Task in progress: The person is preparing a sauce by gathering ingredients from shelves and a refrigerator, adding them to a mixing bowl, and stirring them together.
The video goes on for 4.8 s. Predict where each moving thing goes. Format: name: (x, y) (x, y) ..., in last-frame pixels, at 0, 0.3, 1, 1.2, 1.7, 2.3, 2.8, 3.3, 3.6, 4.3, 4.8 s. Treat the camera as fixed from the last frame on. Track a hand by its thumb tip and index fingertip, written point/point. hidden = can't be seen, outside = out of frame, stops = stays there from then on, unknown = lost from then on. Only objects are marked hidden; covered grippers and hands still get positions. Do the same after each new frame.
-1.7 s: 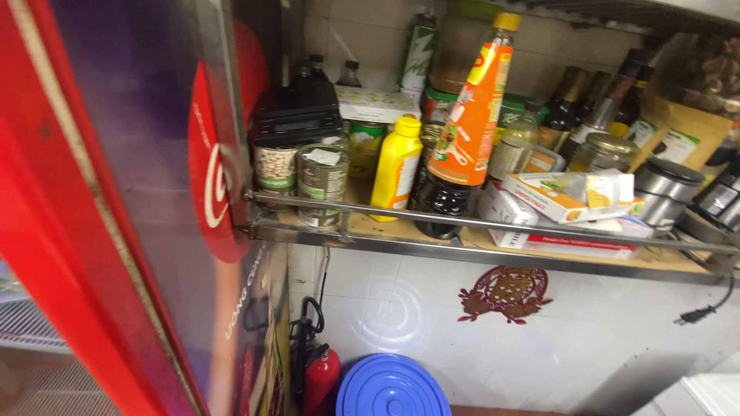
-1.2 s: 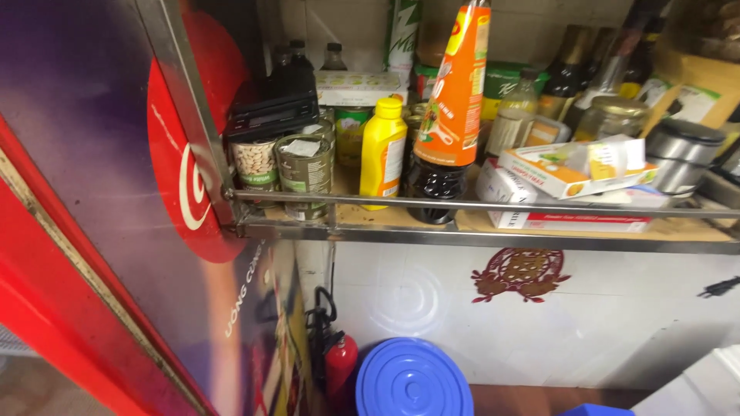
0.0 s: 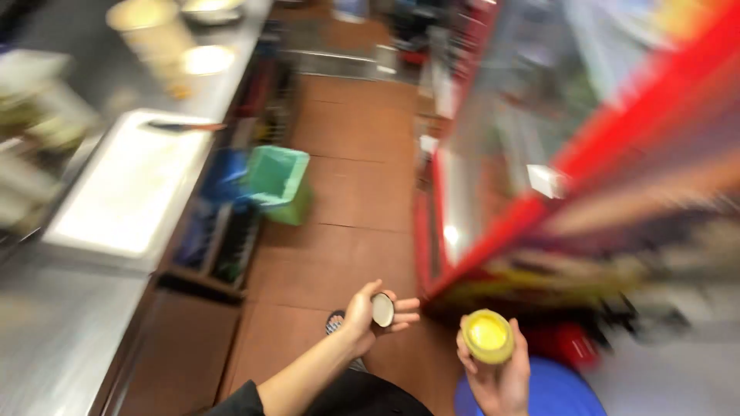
glass jar of yellow mustard: (487, 339) (358, 236) (344, 69) (331, 12) outside outside outside outside outside outside outside
black jar lid with white inside: (382, 310) (262, 264) (257, 118) (259, 63) (256, 44) outside outside (205, 6) (201, 6) (191, 0) outside
left hand: (381, 281)/(392, 299) (254, 245)/(267, 252) (247, 109)/(260, 107) (248, 58)/(262, 54) (247, 33)/(257, 35) outside outside (191, 10)/(202, 3) (189, 10)/(198, 3) (178, 4)/outside (183, 3)/outside
right hand: (511, 320)/(472, 317) (372, 219)/(345, 228) (353, 54)/(340, 65) outside/(330, 13) outside outside outside outside outside outside outside

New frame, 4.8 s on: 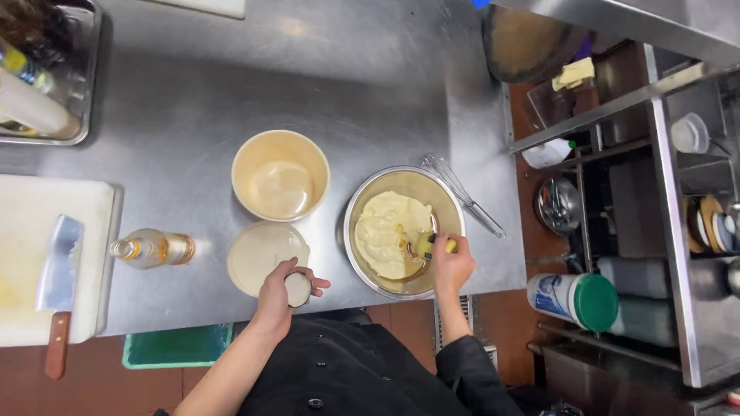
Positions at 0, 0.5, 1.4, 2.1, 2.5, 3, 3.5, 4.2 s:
glass jar of yellow mustard: (434, 245) (429, 253) (454, 245) (431, 239) (464, 246) (560, 238) (501, 254) (447, 238)
black jar lid with white inside: (296, 289) (295, 293) (293, 295) (295, 279) (304, 276) (308, 273) (299, 277) (305, 283)
left hand: (293, 259)/(309, 279) (294, 261)/(309, 281) (296, 261)/(311, 279) (291, 251)/(306, 270) (305, 245)/(318, 266) (311, 246)/(317, 263) (300, 248)/(313, 267) (310, 255)/(318, 273)
right hand: (449, 238)/(451, 239) (443, 239)/(446, 240) (475, 237)/(475, 238) (443, 230)/(448, 231) (496, 229)/(477, 231) (599, 252)/(565, 220) (488, 249)/(520, 237) (435, 236)/(456, 232)

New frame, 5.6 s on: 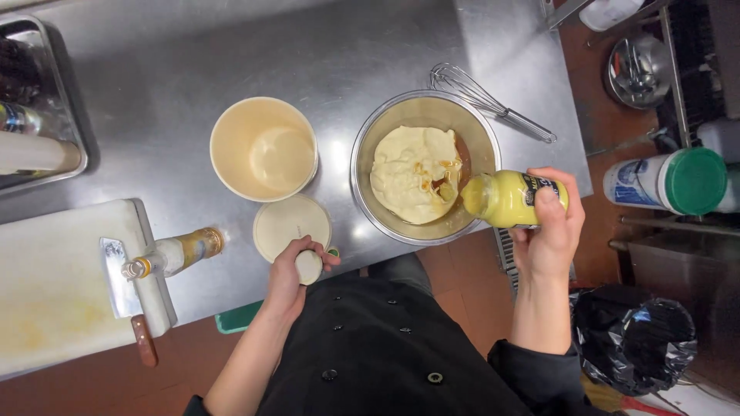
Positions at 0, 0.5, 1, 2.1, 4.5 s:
glass jar of yellow mustard: (515, 199) (514, 191) (500, 177) (471, 190) outside
black jar lid with white inside: (308, 267) (310, 269) (315, 278) (388, 176) outside
left hand: (307, 237)/(319, 252) (308, 241)/(321, 258) (311, 253)/(323, 268) (410, 164)/(415, 169) outside
right hand: (542, 189)/(536, 173) (515, 186)/(536, 164) (486, 172)/(518, 159) (490, 177)/(456, 186) outside

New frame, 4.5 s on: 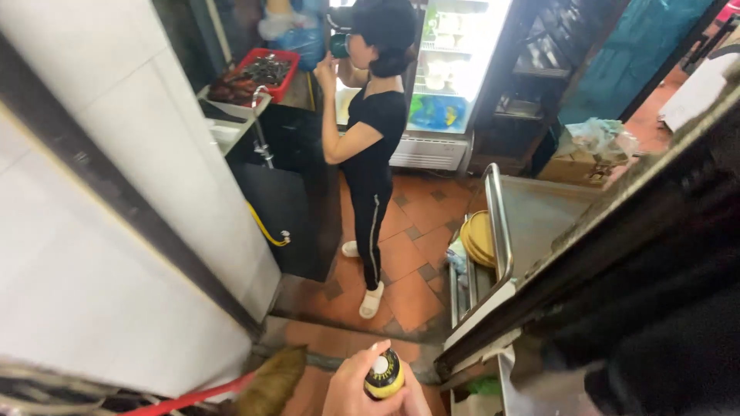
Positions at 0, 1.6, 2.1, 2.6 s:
glass jar of yellow mustard: (385, 380) (452, 14) (357, 15) (337, 65)
black jar lid with white inside: (382, 367) (452, 12) (354, 15) (334, 66)
left hand: (402, 390)/(387, 342) (455, 16)/(452, 5) (363, 14)/(350, 8) (339, 61)/(327, 67)

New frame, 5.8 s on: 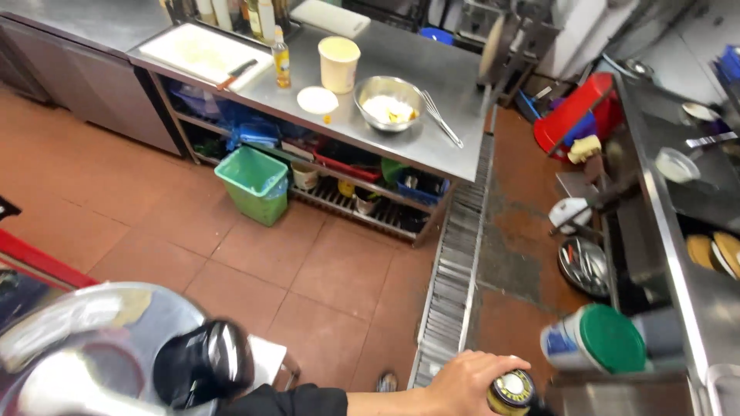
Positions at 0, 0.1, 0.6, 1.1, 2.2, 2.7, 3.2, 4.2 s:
glass jar of yellow mustard: (509, 396) (496, 318) (434, 164) (405, 95) (382, 58) (379, 64) (389, 64) (372, 71)
black jar lid with white inside: (513, 386) (497, 306) (438, 125) (344, 100) (359, 61) (359, 61) (359, 61) hidden
metal spoon: hidden hidden (425, 213) (401, 111) (402, 96) (405, 64) (404, 60) (409, 77)
left hand: (521, 414)/(524, 365) (512, 334)/(505, 294) (446, 136)/(450, 130) (347, 108)/(346, 115) (388, 66)/(383, 47) (378, 72)/(380, 53) (386, 65)/(392, 57) (369, 79)/(372, 61)

